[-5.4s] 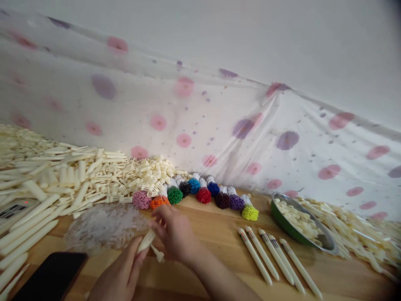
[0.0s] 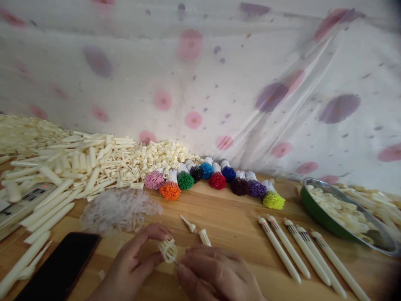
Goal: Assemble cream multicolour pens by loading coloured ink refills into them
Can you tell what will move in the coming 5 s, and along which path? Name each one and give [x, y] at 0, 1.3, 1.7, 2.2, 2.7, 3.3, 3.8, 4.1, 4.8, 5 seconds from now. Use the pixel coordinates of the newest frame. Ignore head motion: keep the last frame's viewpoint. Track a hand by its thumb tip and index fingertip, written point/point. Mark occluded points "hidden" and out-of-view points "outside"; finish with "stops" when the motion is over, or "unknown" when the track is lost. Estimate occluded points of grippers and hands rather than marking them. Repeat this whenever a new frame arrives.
cream slotted pen barrel: [165, 250] [159, 246] [158, 247] [169, 258] [170, 264] [169, 266] [170, 262] [166, 258] stops
pink ink refill: hidden [178, 237] [179, 233] [183, 249] hidden hidden hidden hidden hidden hidden
left hand: [163, 249]/[167, 242] [166, 249]/[166, 248] [167, 247]/[167, 246] [172, 261]/[177, 252] [175, 267]/[180, 257] [175, 262]/[183, 267] [172, 260]/[181, 256] [170, 257]/[181, 244] [168, 260]/[178, 247] [165, 261]/[175, 245]

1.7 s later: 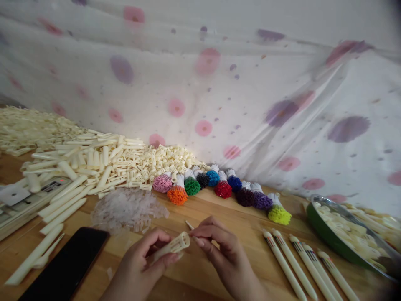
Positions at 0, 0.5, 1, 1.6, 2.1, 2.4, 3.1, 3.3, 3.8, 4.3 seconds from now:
cream slotted pen barrel: [168, 249] [178, 261] [179, 267] [179, 269] [179, 266] [176, 260] [176, 259] [177, 257] [177, 254] [167, 244]
pink ink refill: [191, 237] [197, 253] hidden hidden hidden hidden hidden hidden hidden hidden
left hand: [177, 250]/[176, 250] [182, 265]/[186, 256] [185, 271]/[189, 262] [185, 266]/[193, 271] [182, 264]/[189, 261] [180, 261]/[191, 249] [178, 263]/[188, 251] [175, 263]/[186, 248] [170, 256]/[180, 242] [167, 247]/[170, 239]
right hand: [197, 237]/[188, 238] [201, 250]/[192, 251] [206, 257]/[195, 267] [205, 264]/[191, 269] [202, 254]/[193, 266] [200, 252]/[194, 261] [201, 254]/[194, 266] [200, 253]/[194, 266] [193, 259]/[189, 259] [196, 246]/[190, 245]

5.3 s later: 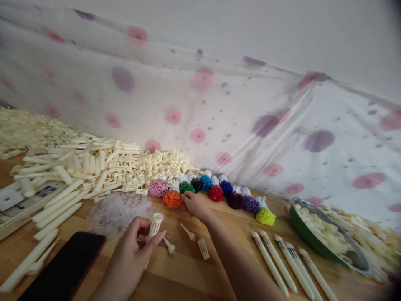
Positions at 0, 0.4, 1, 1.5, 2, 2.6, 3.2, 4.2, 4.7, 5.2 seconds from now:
cream slotted pen barrel: [152, 235] [175, 221] [158, 231] [143, 247] [151, 245] [167, 253] [168, 255] [169, 257] [170, 258] [171, 261]
orange ink refill: hidden hidden [194, 239] [185, 239] [186, 235] [203, 240] [199, 246] [193, 249] [190, 252] [187, 255]
left hand: [164, 229]/[154, 233] [180, 204]/[179, 205] [177, 229]/[174, 228] [170, 236]/[161, 244] [170, 244]/[167, 245] [168, 258]/[177, 251] [169, 259]/[177, 252] [171, 260]/[177, 256] [171, 262]/[178, 258] [175, 263]/[180, 259]
right hand: [178, 199]/[178, 199] [178, 200]/[178, 203] [209, 241]/[215, 254] [203, 225]/[189, 237] [212, 222]/[205, 225] [222, 230]/[218, 232] [220, 235]/[215, 238] [212, 241]/[206, 245] [210, 242]/[206, 248] [192, 252]/[191, 254]

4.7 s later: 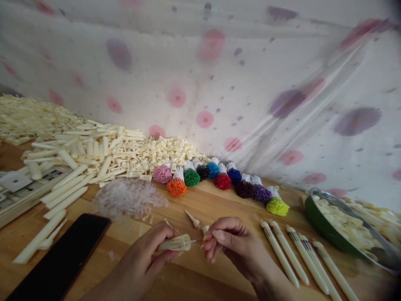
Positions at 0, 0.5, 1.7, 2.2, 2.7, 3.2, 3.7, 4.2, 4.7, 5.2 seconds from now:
cream slotted pen barrel: [171, 244] [172, 247] [171, 243] [173, 247] [170, 244] [157, 230] [158, 232] [159, 232] [145, 225] [144, 234]
left hand: [172, 247]/[180, 245] [177, 249]/[181, 246] [173, 245]/[184, 238] [172, 249]/[182, 239] [171, 246]/[178, 241] [167, 229]/[163, 232] [164, 229]/[163, 232] [166, 231]/[164, 235] [159, 223]/[157, 216] [165, 230]/[161, 236]
right hand: [214, 233]/[208, 238] [194, 241]/[192, 242] [190, 238]/[182, 246] [189, 243]/[185, 260] [194, 251]/[184, 241] [204, 179]/[203, 184] [192, 173]/[192, 174] [193, 172]/[191, 173] [209, 230]/[210, 239] [209, 226]/[188, 229]

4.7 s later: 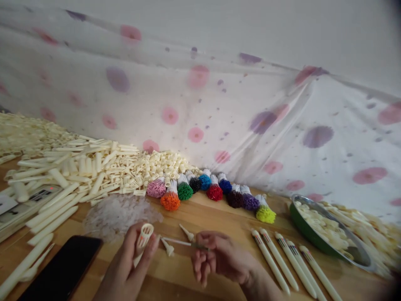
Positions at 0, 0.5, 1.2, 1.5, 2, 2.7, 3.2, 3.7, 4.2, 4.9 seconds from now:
cream slotted pen barrel: [142, 242] [141, 252] [162, 252] [164, 255] [167, 258] [168, 260] [168, 262] [169, 264] [169, 265] [168, 268]
green ink refill: [185, 243] [181, 249] [199, 242] [192, 247] [191, 248] [188, 252] [183, 255] [185, 254] [186, 254] hidden
left hand: [156, 238]/[153, 232] [161, 246]/[157, 253] [163, 255]/[164, 252] [163, 259]/[165, 256] [165, 262]/[168, 260] [167, 264]/[170, 264] [170, 264]/[172, 265] [172, 265]/[173, 265] [173, 268]/[173, 269] [174, 270]/[175, 273]
right hand: [203, 242]/[205, 251] [203, 238]/[183, 243] [226, 230]/[219, 237] [216, 232]/[208, 239] [213, 232]/[205, 240] [206, 236]/[198, 246] [187, 245]/[188, 256] [189, 245]/[190, 262] [190, 243]/[191, 261] [188, 249]/[192, 267]

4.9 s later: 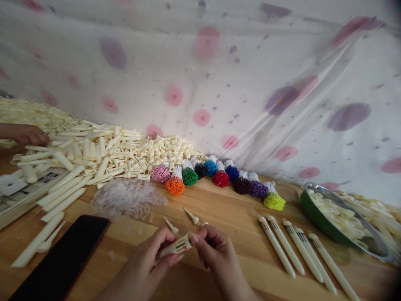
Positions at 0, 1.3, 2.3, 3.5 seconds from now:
cream slotted pen barrel: [172, 248] [173, 248] [172, 251] [150, 217]
left hand: [178, 250]/[179, 253] [176, 251]/[179, 252] [178, 253]/[178, 255] [160, 218]/[154, 219]
right hand: [191, 232]/[196, 248] [193, 242]/[185, 246] [191, 254]/[182, 253] [204, 161]/[206, 160]

